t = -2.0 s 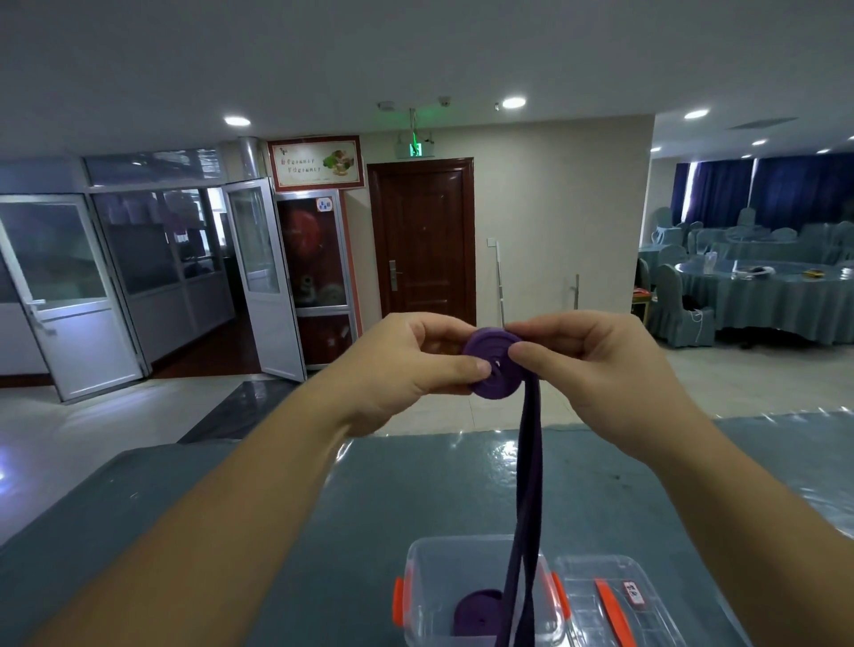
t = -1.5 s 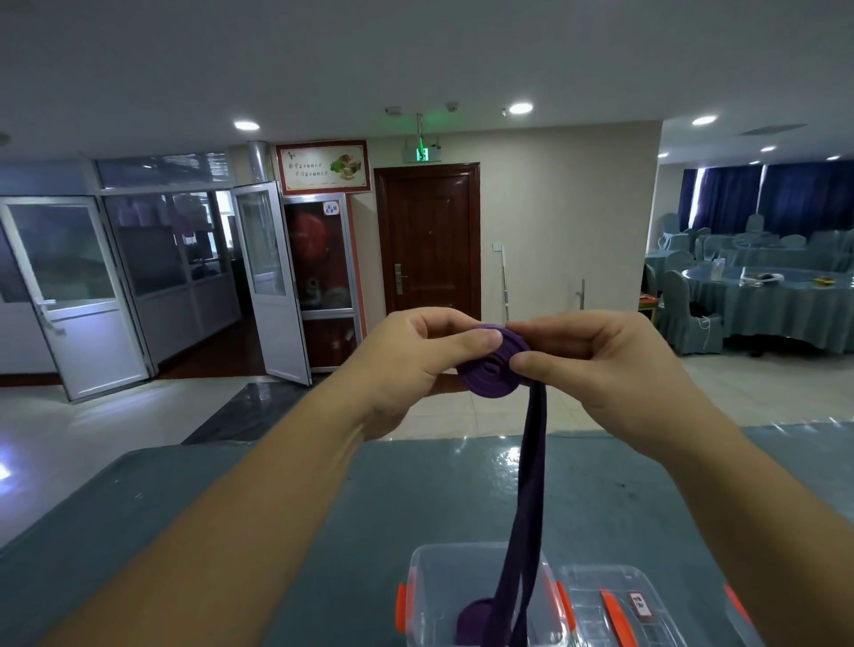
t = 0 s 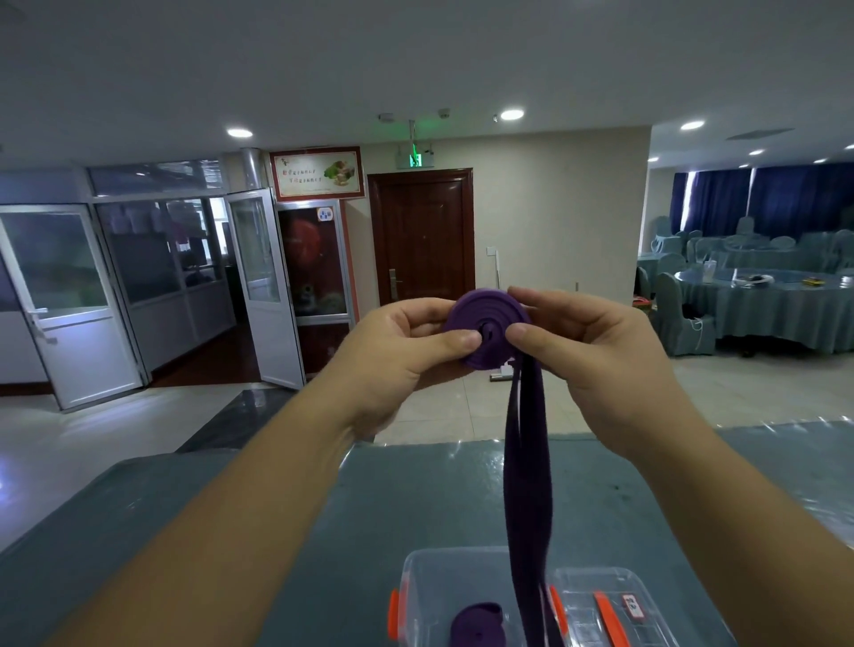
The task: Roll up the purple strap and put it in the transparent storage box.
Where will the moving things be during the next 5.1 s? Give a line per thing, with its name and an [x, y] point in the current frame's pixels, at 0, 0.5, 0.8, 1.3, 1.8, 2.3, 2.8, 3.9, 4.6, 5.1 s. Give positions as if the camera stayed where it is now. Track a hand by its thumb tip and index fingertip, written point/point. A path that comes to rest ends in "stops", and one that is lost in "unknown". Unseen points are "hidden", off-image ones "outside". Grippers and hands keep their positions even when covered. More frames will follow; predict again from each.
purple strap: [488, 331] [478, 373] [479, 357] [482, 346] [477, 363] [472, 362] [477, 357] [481, 372] [488, 403] [502, 382]
left hand: [475, 346]/[475, 317] [472, 339]/[478, 345] [461, 331]/[470, 324] [471, 344]/[472, 323] [473, 370]/[474, 337] [471, 375]/[471, 335] [482, 371]/[473, 336] [484, 368]/[486, 344] [486, 396]/[495, 367] [501, 376]/[499, 348]
right hand: [515, 332]/[511, 293] [500, 366]/[499, 339] [504, 358]/[502, 321] [519, 348]/[518, 309] [513, 364]/[507, 326] [517, 362]/[503, 325] [512, 359]/[511, 324] [521, 353]/[510, 332] [518, 386]/[511, 357] [533, 371]/[525, 338]

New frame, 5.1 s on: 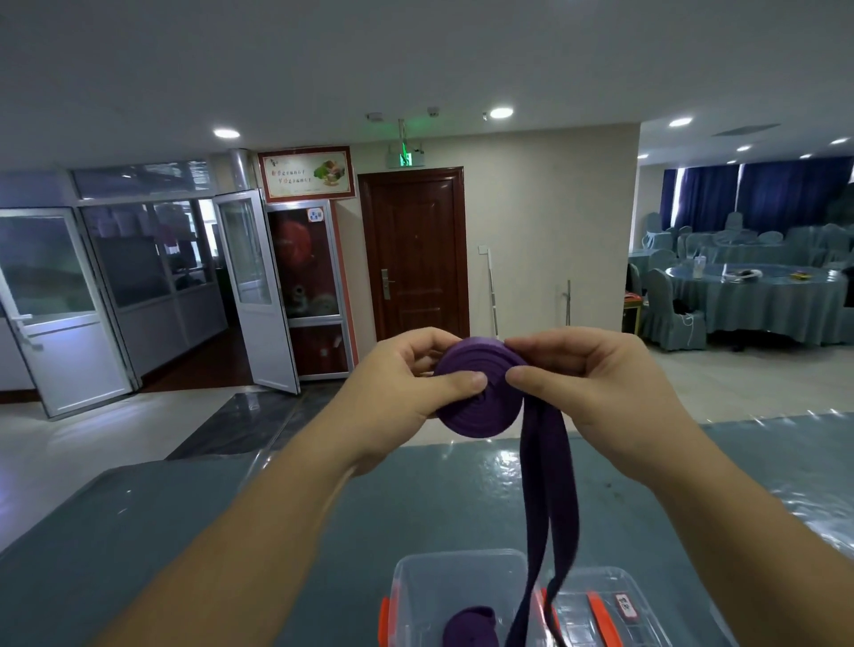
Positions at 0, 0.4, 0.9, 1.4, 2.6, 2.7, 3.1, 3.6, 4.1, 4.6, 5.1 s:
purple strap: [482, 388] [485, 398] [480, 404] [479, 400] [399, 274] [395, 273] [388, 272] [381, 269] [377, 279] [402, 293] [446, 357]
left hand: [481, 382]/[479, 353] [486, 392]/[486, 359] [483, 395]/[485, 362] [483, 383]/[490, 340] [388, 250]/[374, 223] [385, 249]/[371, 221] [378, 247]/[364, 218] [372, 248]/[357, 217] [365, 259]/[350, 226] [394, 275]/[389, 237] [448, 343]/[462, 300]
right hand: [513, 378]/[505, 342] [515, 380]/[508, 350] [505, 378]/[494, 368] [507, 370]/[490, 359] [528, 527]/[519, 508] [535, 537]/[523, 513] [566, 491]/[563, 485] [553, 543]/[550, 531] [566, 524]/[576, 525] [551, 539]/[551, 492] [473, 326]/[464, 301]

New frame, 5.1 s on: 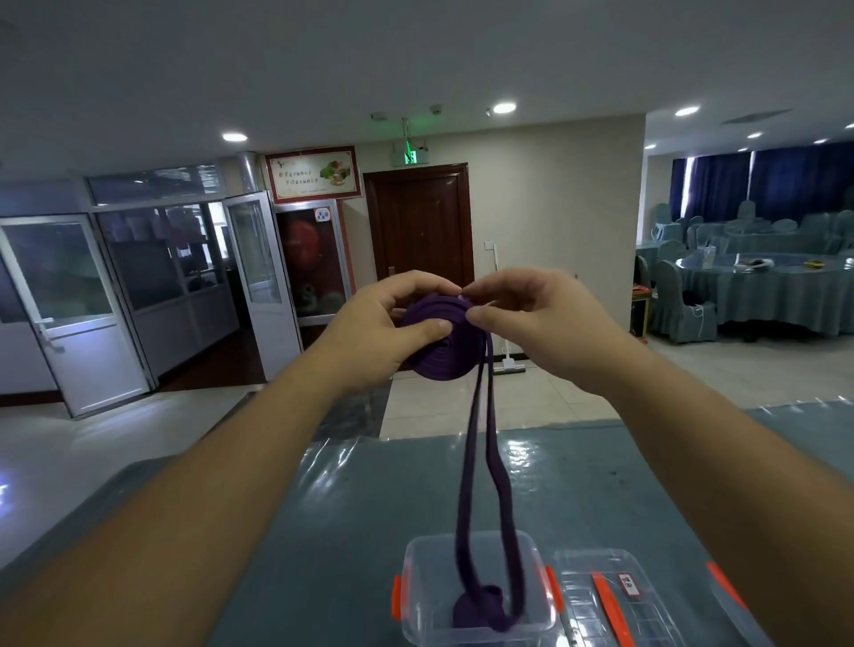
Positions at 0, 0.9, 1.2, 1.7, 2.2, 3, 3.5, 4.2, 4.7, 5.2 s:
purple strap: [446, 340] [464, 359] [458, 359] [478, 350] [468, 372] [463, 355] [470, 383] [465, 368] [468, 383] [468, 355]
left hand: [447, 328]/[459, 289] [464, 335]/[469, 309] [451, 322]/[461, 323] [467, 338]/[465, 322] [475, 374]/[471, 337] [467, 358]/[457, 320] [478, 381]/[475, 343] [467, 368]/[462, 335] [471, 384]/[465, 354] [468, 360]/[457, 337]
right hand: [469, 312]/[461, 290] [495, 347]/[479, 312] [492, 344]/[490, 314] [524, 341]/[517, 312] [505, 363]/[496, 324] [516, 346]/[503, 320] [512, 353]/[499, 330] [511, 362]/[506, 327] [511, 361]/[506, 334] [518, 349]/[514, 325]

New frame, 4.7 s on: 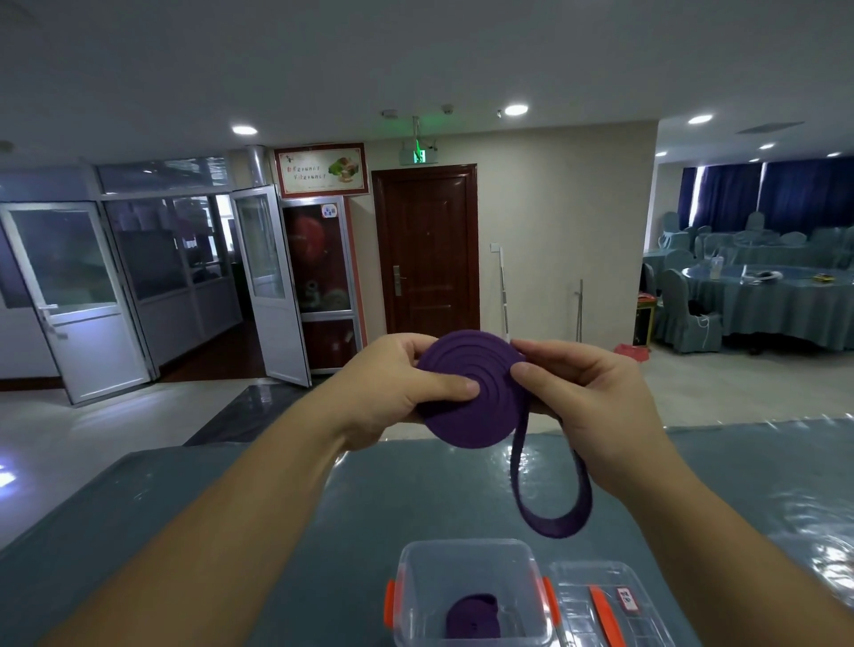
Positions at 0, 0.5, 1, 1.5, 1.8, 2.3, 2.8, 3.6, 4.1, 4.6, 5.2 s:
purple strap: [474, 390] [474, 361] [483, 375] [490, 401] [497, 404] [511, 423] [535, 524] [488, 593] [473, 629] stops
left hand: [477, 391]/[471, 359] [475, 366]/[464, 341] [480, 385]/[471, 359] [496, 408]/[485, 381] [506, 421]/[488, 376] [524, 438]/[499, 400] [549, 536]/[528, 511] [462, 572]/[463, 568] [451, 617]/[453, 621] [458, 612]/[450, 614] [450, 620]/[458, 623]
right hand: [520, 368]/[516, 340] [527, 356]/[524, 331] [536, 360]/[531, 339] [544, 367]/[531, 353] [549, 378]/[541, 363] [589, 414]/[580, 411] [591, 526]/[605, 525] [511, 582]/[506, 559] [490, 606]/[478, 590] [498, 608]/[490, 603] [497, 616]/[500, 615]

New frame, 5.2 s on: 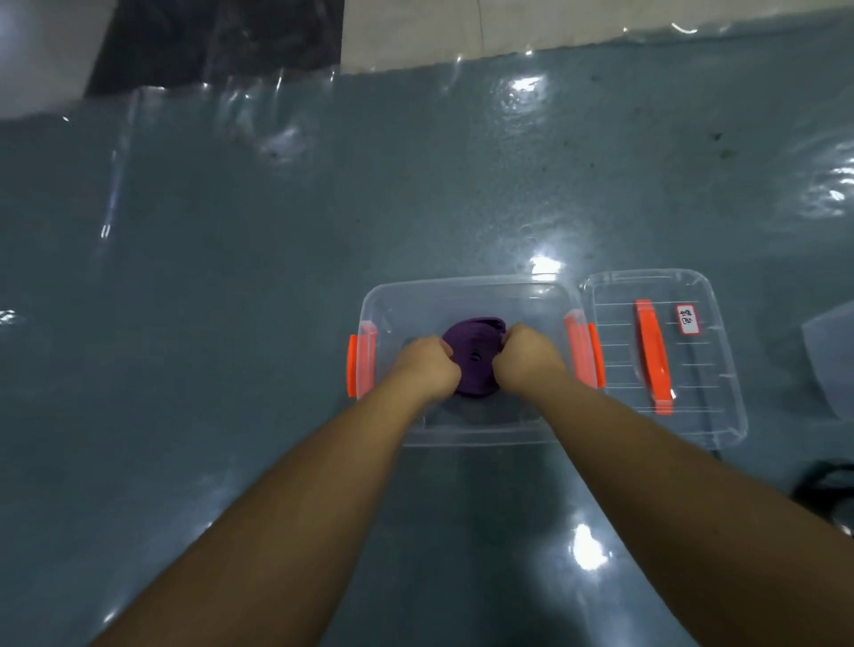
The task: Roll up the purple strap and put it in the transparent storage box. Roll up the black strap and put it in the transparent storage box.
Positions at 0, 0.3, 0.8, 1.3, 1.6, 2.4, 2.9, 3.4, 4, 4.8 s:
black strap: [830, 492] [830, 492] [830, 492] [830, 492] [830, 492] outside outside outside outside hidden
left hand: [442, 369]/[452, 367] [451, 389]/[450, 368] [526, 523]/[527, 493] outside/[669, 628] outside outside outside outside unknown
right hand: [507, 359]/[509, 352] [504, 376]/[502, 345] [624, 555]/[617, 501] outside outside outside outside outside unknown

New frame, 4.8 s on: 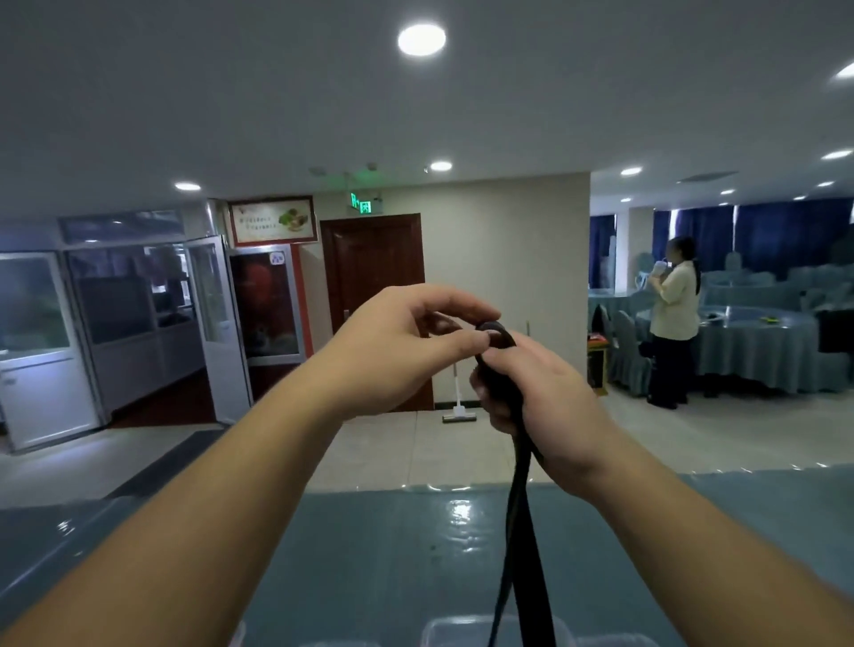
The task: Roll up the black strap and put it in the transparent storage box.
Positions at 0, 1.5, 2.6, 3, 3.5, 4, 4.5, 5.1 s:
black strap: [519, 487] [513, 466] [525, 467] [518, 475] [534, 476] [534, 493] [528, 478] [537, 465]
left hand: [481, 333]/[497, 314] [482, 373]/[507, 351] [481, 381]/[492, 350] [498, 401]/[485, 380] [490, 393]/[493, 354] [491, 411]/[497, 402] [485, 398]/[494, 382] [490, 367]/[498, 350]
right hand: [481, 349]/[465, 360] [490, 357]/[465, 369] [498, 374]/[501, 364] [501, 391]/[496, 366] [504, 399]/[503, 369] [501, 428]/[486, 380] [499, 401]/[480, 372] [506, 372]/[491, 343]

